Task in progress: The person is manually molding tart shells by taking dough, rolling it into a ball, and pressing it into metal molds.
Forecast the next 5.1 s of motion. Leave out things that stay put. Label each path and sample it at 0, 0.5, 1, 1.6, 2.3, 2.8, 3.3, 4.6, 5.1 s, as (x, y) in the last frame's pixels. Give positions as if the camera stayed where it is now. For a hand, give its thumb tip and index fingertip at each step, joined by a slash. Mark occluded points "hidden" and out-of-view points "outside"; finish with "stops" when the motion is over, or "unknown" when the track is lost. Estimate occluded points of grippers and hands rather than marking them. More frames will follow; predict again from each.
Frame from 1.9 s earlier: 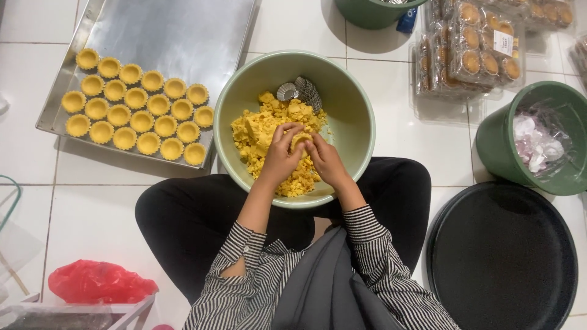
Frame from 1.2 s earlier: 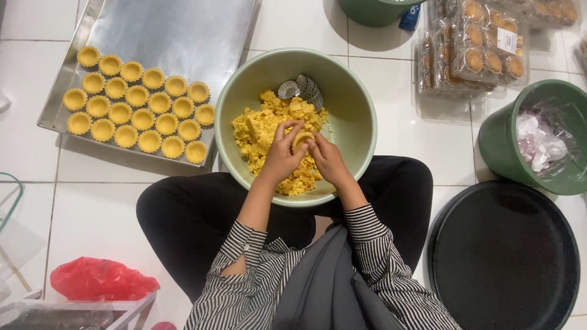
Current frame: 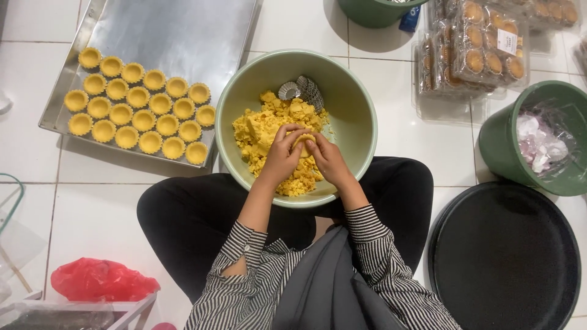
left hand: (301, 142)/(310, 131) (296, 135)/(296, 127) (296, 142)/(298, 132) (298, 141)/(297, 132) (299, 142)/(298, 134) (299, 146)/(304, 137) (300, 141)/(303, 134) (297, 144)/(294, 135) (297, 145)/(293, 135)
right hand: (310, 140)/(304, 144) (316, 150)/(313, 119) (299, 143)/(305, 111) (299, 155)/(303, 115) (303, 155)/(315, 117) (301, 146)/(300, 128) (300, 142)/(309, 112) (301, 149)/(310, 116) (296, 159)/(303, 120)

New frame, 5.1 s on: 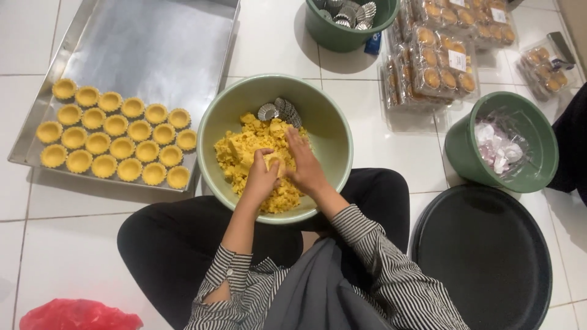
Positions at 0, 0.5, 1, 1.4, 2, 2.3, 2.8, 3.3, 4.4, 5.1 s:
fluted metal tart mold lined with yellow dough: (274, 165) (275, 163) (274, 160) (271, 165) (278, 163) (290, 173) (286, 170) (279, 163) (273, 172) (279, 160)
left hand: (277, 162)/(273, 153) (280, 164)/(275, 154) (276, 157)/(273, 152) (272, 159)/(270, 154) (283, 162)/(279, 156) (261, 144)/(291, 158) (277, 153)/(284, 156) (264, 149)/(286, 146) (234, 145)/(272, 146) (279, 159)/(276, 153)
right hand: (277, 176)/(282, 138) (280, 184)/(279, 137) (287, 174)/(282, 128) (280, 171)/(286, 132) (285, 157)/(282, 133) (331, 159)/(290, 129) (313, 159)/(278, 145) (311, 151)/(278, 124) (277, 167)/(272, 154) (288, 157)/(286, 152)

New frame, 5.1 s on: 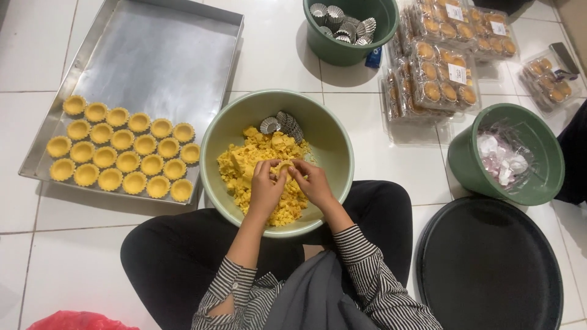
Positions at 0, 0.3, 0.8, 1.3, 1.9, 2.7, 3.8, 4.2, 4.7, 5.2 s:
fluted metal tart mold lined with yellow dough: (283, 171) (284, 170) (285, 172) (285, 172) (285, 173) (286, 173) (293, 183) (298, 178) (288, 177) (286, 181)
left hand: (283, 170)/(280, 163) (282, 171)/(280, 163) (286, 171)/(281, 162) (285, 172)/(284, 163) (284, 171)/(287, 163) (286, 174)/(289, 163) (291, 157)/(303, 165) (276, 157)/(289, 159) (277, 161)/(288, 159) (270, 165)/(282, 158)
right hand: (292, 168)/(290, 162) (293, 168)/(291, 161) (293, 169)/(288, 164) (292, 169)/(288, 163) (291, 169)/(287, 162) (296, 170)/(288, 164) (324, 161)/(288, 133) (342, 168)/(307, 134) (323, 172)/(283, 141) (308, 174)/(282, 143)

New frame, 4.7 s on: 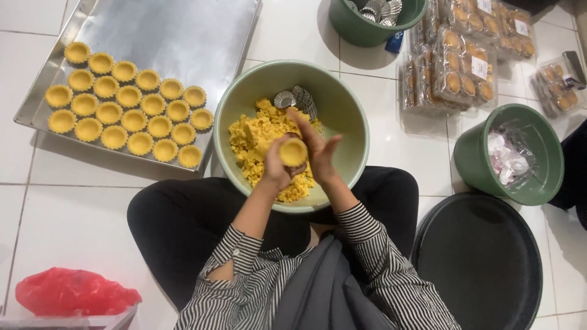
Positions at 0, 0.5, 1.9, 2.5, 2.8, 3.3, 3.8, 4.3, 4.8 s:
left hand: (284, 134)/(295, 133) (275, 138)/(289, 132) (260, 123)/(291, 116) (292, 140)/(288, 132) (292, 142)/(292, 135) stops
right hand: (334, 149)/(294, 114) (321, 149)/(295, 115) (302, 133)/(301, 125) (299, 138)/(301, 133) (300, 141)/(296, 137) stops

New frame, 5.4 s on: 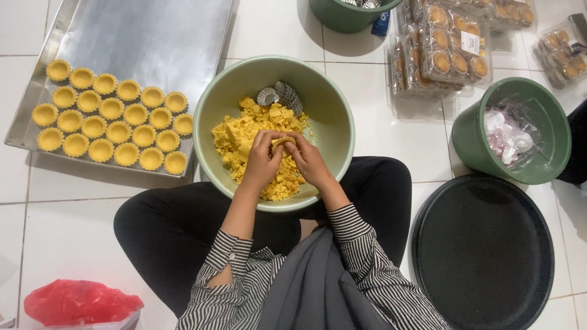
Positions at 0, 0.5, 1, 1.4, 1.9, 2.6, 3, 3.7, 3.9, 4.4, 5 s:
fluted metal tart mold lined with yellow dough: (283, 147) (283, 146) (286, 146) (270, 154) (268, 151) (253, 148) (258, 150) (282, 143) (276, 143) (251, 140) (250, 144)
left hand: (282, 145)/(285, 136) (283, 146)/(287, 135) (285, 147)/(289, 135) (238, 133)/(279, 145) (248, 127)/(269, 139) (240, 132)/(250, 137) (244, 132)/(253, 137) (264, 139)/(273, 129) (259, 142)/(266, 131) (232, 135)/(243, 124) (230, 133)/(248, 128)
right hand: (289, 142)/(284, 138) (289, 144)/(284, 138) (291, 144)/(288, 148) (304, 143)/(287, 140) (310, 116)/(295, 110) (282, 159)/(279, 157) (281, 159)/(285, 165) (287, 153)/(284, 161) (285, 153)/(285, 161) (281, 169)/(281, 166) (278, 170)/(280, 176)

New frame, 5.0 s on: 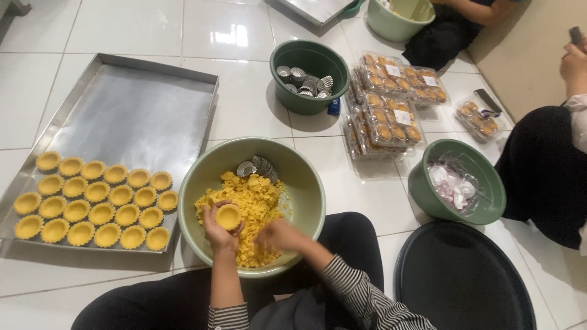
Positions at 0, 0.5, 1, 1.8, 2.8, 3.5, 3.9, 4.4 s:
fluted metal tart mold lined with yellow dough: (228, 217) (262, 219) (264, 214) (257, 229) (254, 217) (261, 210) stops
left hand: (209, 208)/(226, 202) (244, 203)/(254, 201) (245, 202)/(257, 200) (222, 214)/(261, 202) (214, 204)/(255, 188) (259, 210)/(259, 201) stops
right hand: (257, 239)/(259, 246) (294, 199)/(256, 185) (299, 201)/(259, 185) (248, 207)/(239, 185) (257, 215)/(258, 202) (266, 207)/(266, 198) stops

